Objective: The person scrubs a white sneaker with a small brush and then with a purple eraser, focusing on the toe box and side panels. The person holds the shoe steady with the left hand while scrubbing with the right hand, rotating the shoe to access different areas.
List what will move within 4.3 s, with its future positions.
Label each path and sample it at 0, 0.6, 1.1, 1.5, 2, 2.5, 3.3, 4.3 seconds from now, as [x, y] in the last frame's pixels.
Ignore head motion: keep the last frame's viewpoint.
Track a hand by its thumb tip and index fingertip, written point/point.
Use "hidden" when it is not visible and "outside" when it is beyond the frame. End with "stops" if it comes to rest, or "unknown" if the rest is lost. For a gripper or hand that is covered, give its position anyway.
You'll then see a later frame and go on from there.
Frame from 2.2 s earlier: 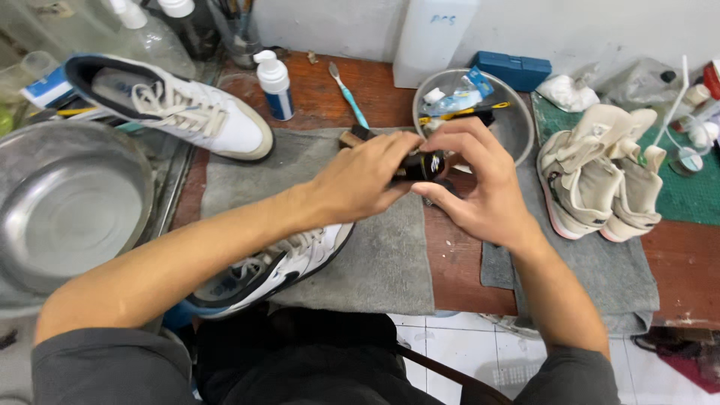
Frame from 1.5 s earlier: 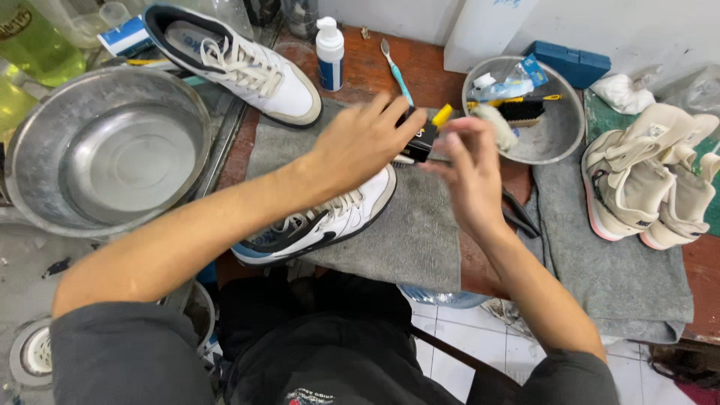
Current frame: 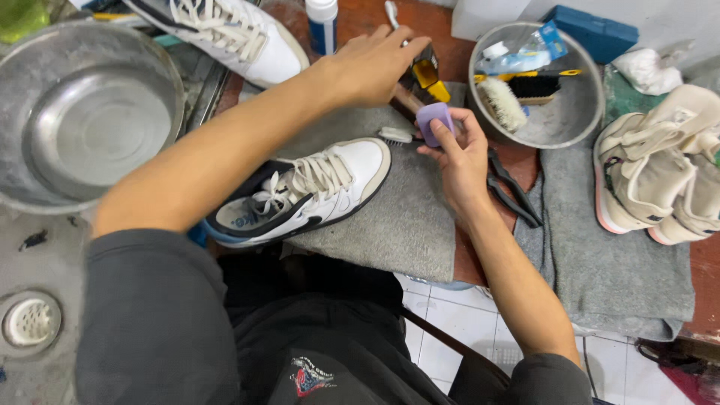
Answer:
white sneaker with black swoosh and blue heel: [302, 194] [296, 188] [281, 172] stops
purple eraser block: [434, 123] [408, 141] [414, 133] [412, 134] [410, 130] [412, 141] [414, 148] [388, 162]
left hand: [397, 85]/[428, 37] [304, 223]/[312, 163] [292, 195]/[296, 132] [297, 193]/[297, 144] [305, 182]/[296, 140] [322, 217]/[305, 139] [320, 208]/[304, 132] [321, 214]/[316, 138]
right hand: [434, 123]/[439, 115] [416, 131]/[407, 131] [413, 136]/[408, 117] [413, 136]/[410, 117] [421, 132]/[415, 120] [405, 146]/[413, 123] [397, 154]/[414, 135] [368, 160]/[377, 154]

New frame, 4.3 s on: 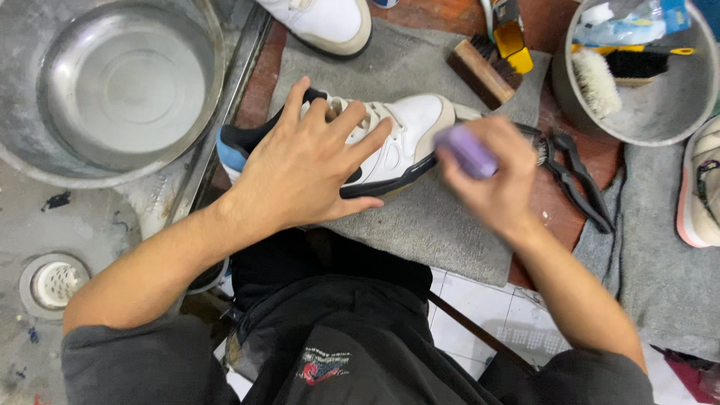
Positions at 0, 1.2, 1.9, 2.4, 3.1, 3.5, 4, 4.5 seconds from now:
purple eraser block: [466, 152] [451, 172] [446, 173] [470, 148] [447, 174] [458, 157] [451, 171] [480, 136]
right hand: [441, 147]/[454, 141] [428, 161]/[435, 148] [418, 177]/[427, 154] [445, 143]/[455, 138] [419, 171]/[431, 155] [432, 152]/[437, 144] [422, 167]/[433, 155] [455, 131]/[464, 125]

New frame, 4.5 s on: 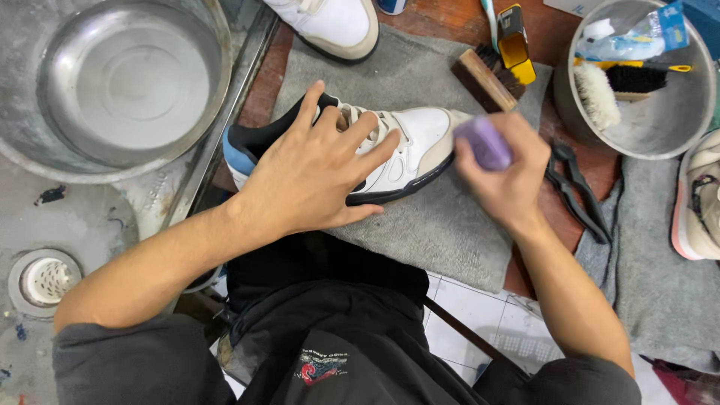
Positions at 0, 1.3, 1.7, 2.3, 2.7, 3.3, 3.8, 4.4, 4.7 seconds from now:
purple eraser block: [484, 144] [482, 145] [449, 179] [455, 176] [451, 181] [443, 189] [480, 144] [474, 160] [481, 156]
right hand: [460, 139]/[469, 132] [459, 139]/[476, 137] [429, 170]/[438, 157] [428, 173]/[438, 157] [429, 170]/[438, 157] [418, 184]/[425, 171] [456, 139]/[476, 139] [445, 161]/[453, 151] [448, 158]/[457, 149]

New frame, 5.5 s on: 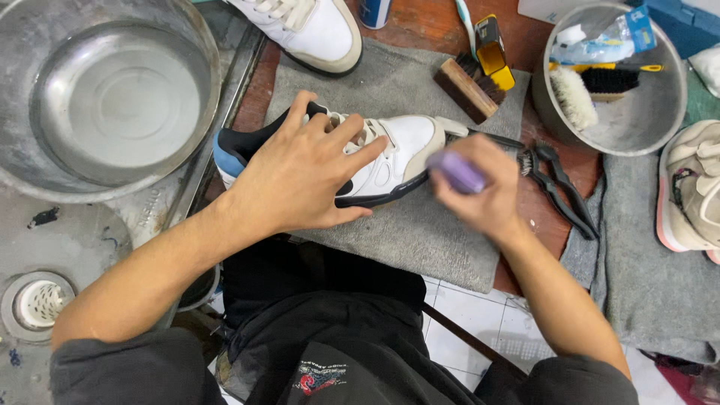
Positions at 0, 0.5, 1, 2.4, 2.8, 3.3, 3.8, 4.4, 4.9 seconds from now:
white sneaker with black swoosh and blue heel: [338, 160] [337, 160] [337, 163] [341, 186] [338, 183] [353, 228] [355, 213] [365, 202] [368, 197]
purple eraser block: [457, 171] [465, 152] [464, 158] [468, 148] [471, 150] [472, 154] [473, 148] [495, 132] [485, 150]
small brush with black handle and white head: [477, 134] [477, 134] [477, 134] [477, 134] [477, 134] [477, 134] [478, 119] [478, 101] [481, 102]
left hand: [366, 216]/[383, 137] [367, 214]/[384, 136] [366, 216]/[385, 142] [383, 182]/[391, 138] [383, 179]/[396, 102] [410, 215]/[412, 114] [417, 190]/[423, 77] [422, 201]/[459, 87] [430, 190]/[460, 62]
right hand: [431, 170]/[432, 159] [440, 151]/[451, 145] [435, 158]/[443, 152] [457, 146]/[455, 138] [466, 154]/[467, 141] [461, 152]/[468, 136] [462, 147]/[470, 135] [489, 130]/[495, 120] [478, 145]/[489, 134]

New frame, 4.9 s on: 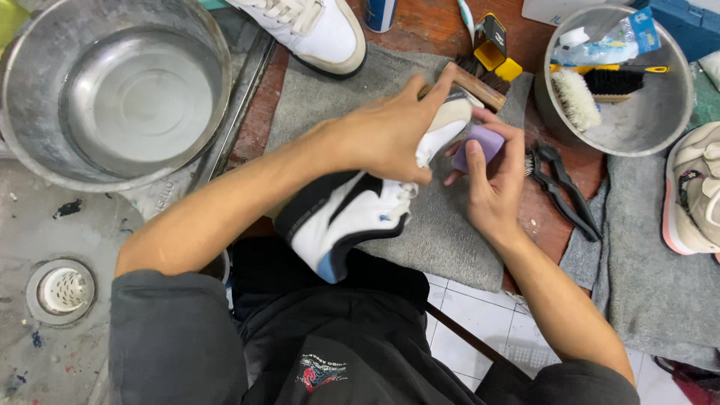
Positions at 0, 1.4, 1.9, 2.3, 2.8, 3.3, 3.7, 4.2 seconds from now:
white sneaker with black swoosh and blue heel: [367, 194] [379, 203] [383, 204] stops
purple eraser block: [478, 149] [464, 147] [487, 126] [451, 157] [477, 141] [477, 140] [487, 128] [475, 134]
small brush with black handle and white head: [475, 102] [471, 104] [471, 102] [486, 117] [473, 105] stops
left hand: [426, 187]/[455, 64] [462, 102]/[481, 88] [463, 99]/[484, 89] [459, 99]/[481, 88] [458, 98]/[479, 87] [456, 94]/[476, 83] [458, 95]/[478, 84] [460, 95]/[481, 88]
right hand: [471, 144]/[483, 133] [434, 140]/[448, 130] [459, 119]/[477, 116] [418, 152]/[433, 142] [448, 131]/[466, 126] [445, 132]/[463, 127] [458, 120]/[476, 115] [440, 130]/[458, 123]

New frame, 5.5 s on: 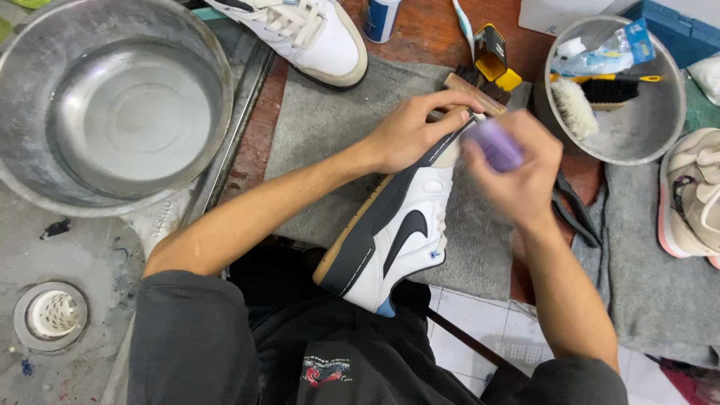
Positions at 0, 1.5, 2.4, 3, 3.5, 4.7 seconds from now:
purple eraser block: [493, 146] [486, 151] [464, 176] [485, 153] [477, 162] [481, 164]
small brush with black handle and white head: [480, 117] [483, 119] [493, 132] [481, 120] stops
right hand: [461, 142]/[479, 136] [450, 148]/[470, 135] [431, 171]/[442, 162] [460, 146]/[469, 143] [448, 158]/[457, 153] [444, 156]/[464, 151]

